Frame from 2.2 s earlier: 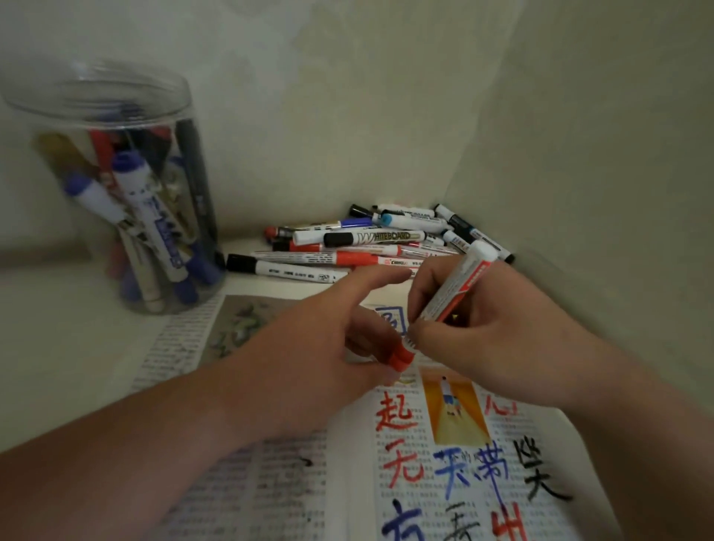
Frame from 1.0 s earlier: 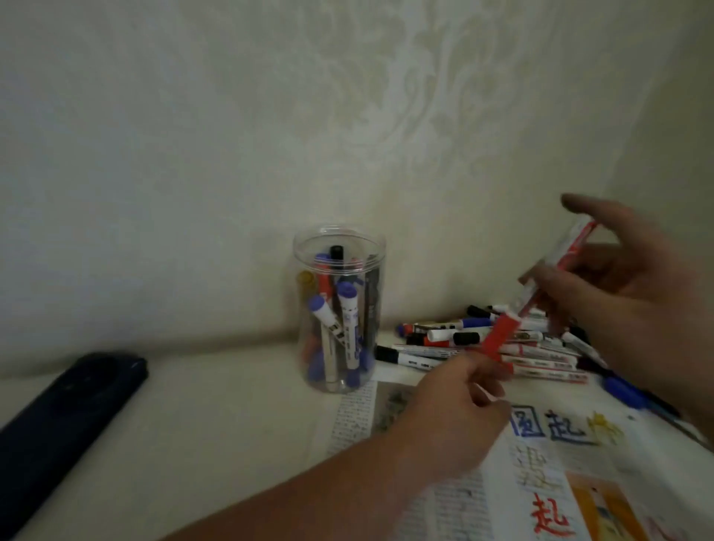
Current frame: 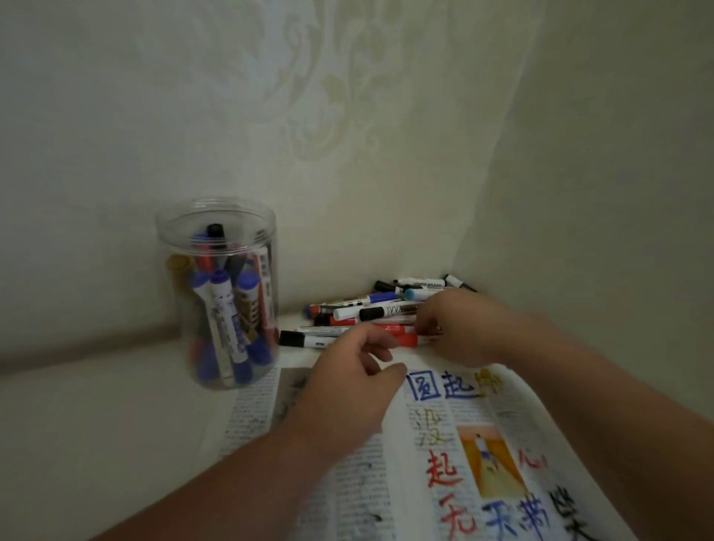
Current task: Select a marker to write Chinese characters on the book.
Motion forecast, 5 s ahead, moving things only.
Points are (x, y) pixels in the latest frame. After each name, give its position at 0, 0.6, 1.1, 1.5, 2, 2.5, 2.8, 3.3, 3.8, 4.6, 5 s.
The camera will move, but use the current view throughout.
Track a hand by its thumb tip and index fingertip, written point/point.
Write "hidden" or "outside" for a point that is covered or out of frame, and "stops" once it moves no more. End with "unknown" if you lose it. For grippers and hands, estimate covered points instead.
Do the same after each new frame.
red whiteboard marker: hidden (452, 367) (475, 356) (485, 357) (491, 343) (513, 364) (515, 379) (422, 432) (435, 412) (489, 291) (462, 326)
red marker cap: hidden (415, 356) (430, 395) (429, 391) hidden hidden hidden (265, 338) hidden hidden hidden
open book: (402, 457) (402, 457) (402, 457) (402, 457) (402, 457) (402, 457) (412, 497) (413, 506) (403, 479) (403, 439) (403, 439)
left hand: (404, 357)/(401, 342) (442, 373)/(429, 327) (460, 387)/(476, 375) (471, 387)/(483, 382) (462, 447)/(428, 377) (465, 489)/(409, 364) (473, 489)/(410, 370) (354, 347)/(308, 328) (377, 421)/(342, 401) (428, 407)/(402, 347) (440, 413)/(408, 331)
right hand: (432, 339)/(417, 337) (438, 377)/(410, 346) (448, 367)/(439, 371) (461, 359)/(454, 373) (465, 390)/(466, 365) (461, 416)/(482, 379) (476, 433)/(479, 387) outside/(363, 451) (420, 498)/(410, 447) (452, 290)/(480, 305) (422, 356)/(417, 342)

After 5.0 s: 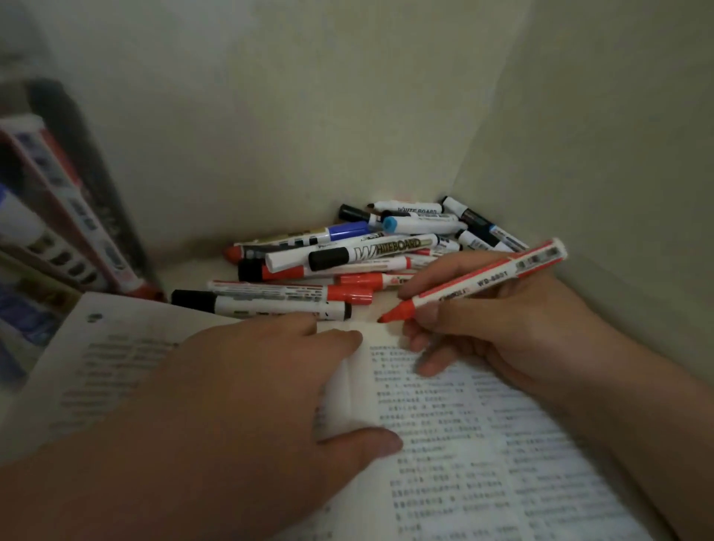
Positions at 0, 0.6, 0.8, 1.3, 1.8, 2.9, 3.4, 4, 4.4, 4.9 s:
red whiteboard marker: (474, 281) (465, 276) (463, 276) (464, 274) (465, 274) (463, 288) (465, 298) (467, 291) (464, 282) (542, 273)
left hand: (434, 444)/(383, 287) (431, 461)/(377, 293) (432, 457)/(376, 292) (429, 454)/(378, 293) (429, 457)/(375, 294) (428, 456)/(376, 294) (422, 463)/(372, 295) (422, 462)/(372, 297) (424, 460)/(374, 295) (379, 347)/(407, 254)
right hand: (406, 328)/(398, 307) (398, 322)/(407, 329) (396, 321)/(407, 331) (396, 317)/(408, 327) (401, 319)/(415, 329) (394, 347)/(417, 346) (390, 356)/(414, 357) (402, 350)/(424, 351) (407, 340)/(436, 338) (480, 301)/(469, 277)

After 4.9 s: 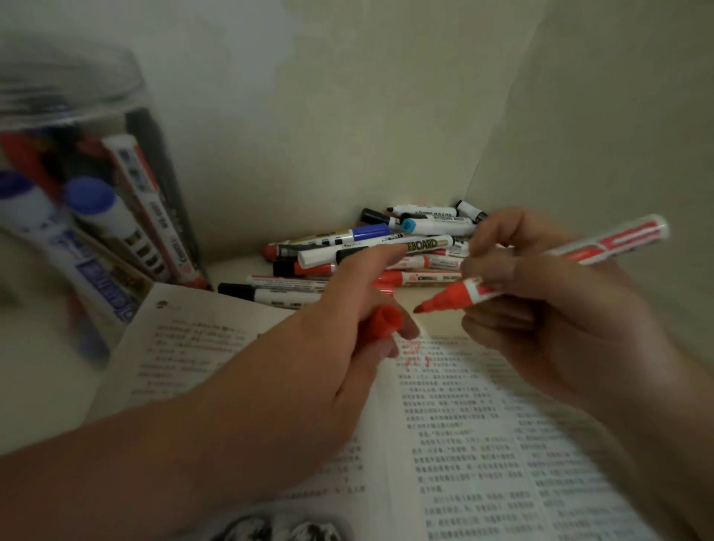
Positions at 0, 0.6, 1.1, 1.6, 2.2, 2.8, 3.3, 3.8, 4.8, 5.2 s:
red whiteboard marker: (547, 263) (477, 290) (443, 299) (431, 289) outside (93, 164) stops
red marker cap: (383, 323) (411, 383) (399, 380) (397, 365) outside hidden hidden hidden hidden hidden
black whiteboard marker: (408, 245) (408, 245) (408, 245) (408, 245) (408, 245) (408, 245) (408, 245) (387, 253) (468, 315) (571, 248)
black marker cap: (350, 255) (350, 255) (350, 255) (350, 255) (350, 255) (350, 255) (350, 255) (354, 255) (364, 316) (373, 366)
left hand: (403, 329)/(427, 245) (473, 420)/(467, 233) (439, 397)/(439, 253) (425, 382)/(423, 243) (310, 276)/(320, 285) (338, 293)/(343, 307) (357, 320)/(364, 329) (359, 327)/(368, 333) (436, 369)/(429, 370) (452, 373)/(447, 314)
right hand: (491, 285)/(482, 265) (420, 339)/(430, 341) (395, 345)/(388, 334) (405, 303)/(469, 198) unknown

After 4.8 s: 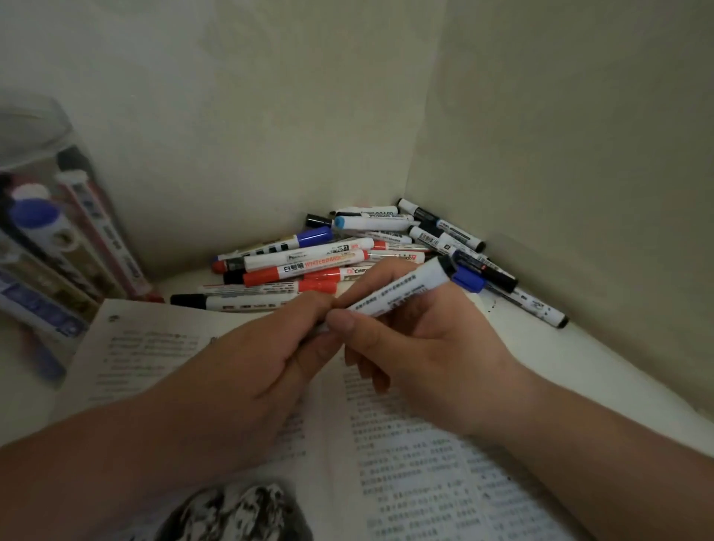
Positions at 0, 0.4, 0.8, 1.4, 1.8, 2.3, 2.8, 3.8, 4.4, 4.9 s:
black whiteboard marker: (385, 297) (457, 232) (471, 225) (458, 259) (469, 247) (454, 257) (449, 259) (452, 254) (458, 253) (461, 263)
black marker cap: (290, 306) (287, 343) (292, 311) (320, 322) stops
left hand: (345, 341)/(352, 346) (350, 340)/(356, 296) (302, 316)/(321, 253) (355, 356)/(339, 310) (355, 339)/(344, 308) (341, 353)/(338, 312) (335, 346)/(342, 309) stops
right hand: (334, 315)/(337, 317) (417, 232)/(436, 258) (427, 249)/(413, 256) (402, 298)/(407, 300) (399, 284)/(405, 285) (399, 299)/(404, 303) (397, 299)/(405, 309) (400, 297)/(412, 305) (405, 297)/(420, 304) (405, 304)/(418, 309)

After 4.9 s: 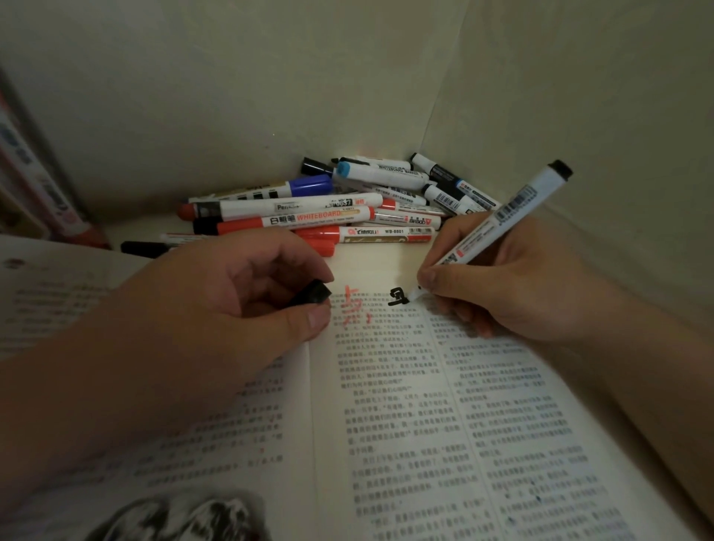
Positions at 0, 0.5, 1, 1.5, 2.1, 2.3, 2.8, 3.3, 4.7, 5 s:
black whiteboard marker: (491, 230) (493, 225) (489, 242) (495, 229) (531, 218) (525, 228) (428, 254) (414, 272) (271, 41) hidden
black marker cap: (312, 293) (313, 294) (315, 295) (318, 298) (344, 315) (350, 326) (347, 368) (342, 378) (170, 218) hidden
left hand: (327, 322)/(345, 276) (336, 330)/(342, 275) (335, 326)/(344, 277) (328, 321)/(336, 269) (349, 333)/(371, 223) (361, 345)/(374, 231) (379, 384)/(400, 227) (375, 386)/(405, 240) (219, 210)/(228, 215) (223, 201)/(238, 219)
right hand: (418, 275)/(433, 283) (427, 273)/(442, 281) (417, 293)/(419, 298) (423, 289)/(439, 295) (452, 261)/(439, 268) (429, 277)/(421, 280) (386, 265)/(355, 277) (372, 297)/(363, 312) outside unknown

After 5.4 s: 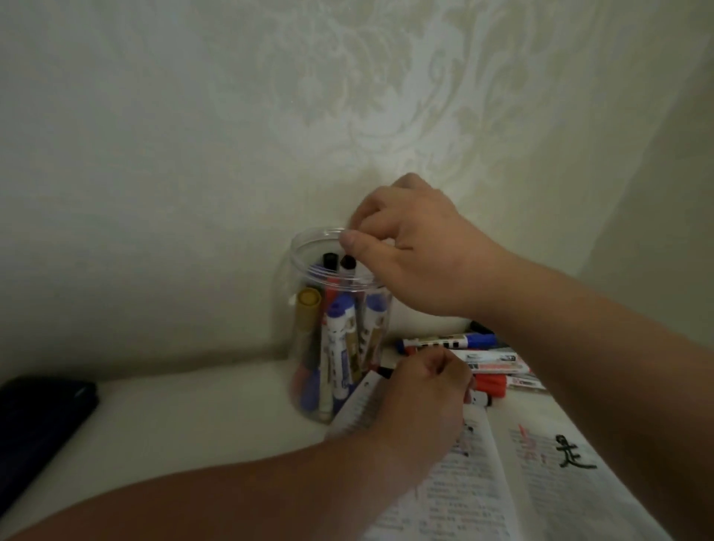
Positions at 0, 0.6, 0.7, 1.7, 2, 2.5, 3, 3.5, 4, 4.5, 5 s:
red whiteboard marker: (519, 383) (519, 383) (513, 392) (471, 348) (546, 388) (554, 381) (649, 358) (693, 421) (685, 418) (673, 406) (681, 413)
red marker cap: (490, 382) (490, 382) (483, 385) (498, 406) (494, 407) (488, 409) (481, 410) (520, 436) (521, 446) (527, 451) (539, 456)
left hand: (461, 363)/(473, 386) (436, 374)/(464, 368) (434, 377)/(465, 370) (500, 378)/(514, 387) (542, 411)/(567, 402) (553, 413)/(577, 380) (488, 420)/(545, 383) (566, 474)/(571, 423) (545, 471)/(565, 427) (552, 479)/(561, 429) (573, 487)/(576, 448)
right hand: (343, 228)/(349, 261) (507, 388)/(494, 388) (500, 390)/(481, 383) (510, 429)/(528, 418) (540, 375)/(534, 380) (553, 363)/(552, 393) (620, 347)/(654, 355) (650, 445)/(658, 434) (628, 437)/(627, 433) (619, 421)/(626, 436) (621, 436)/(629, 432)

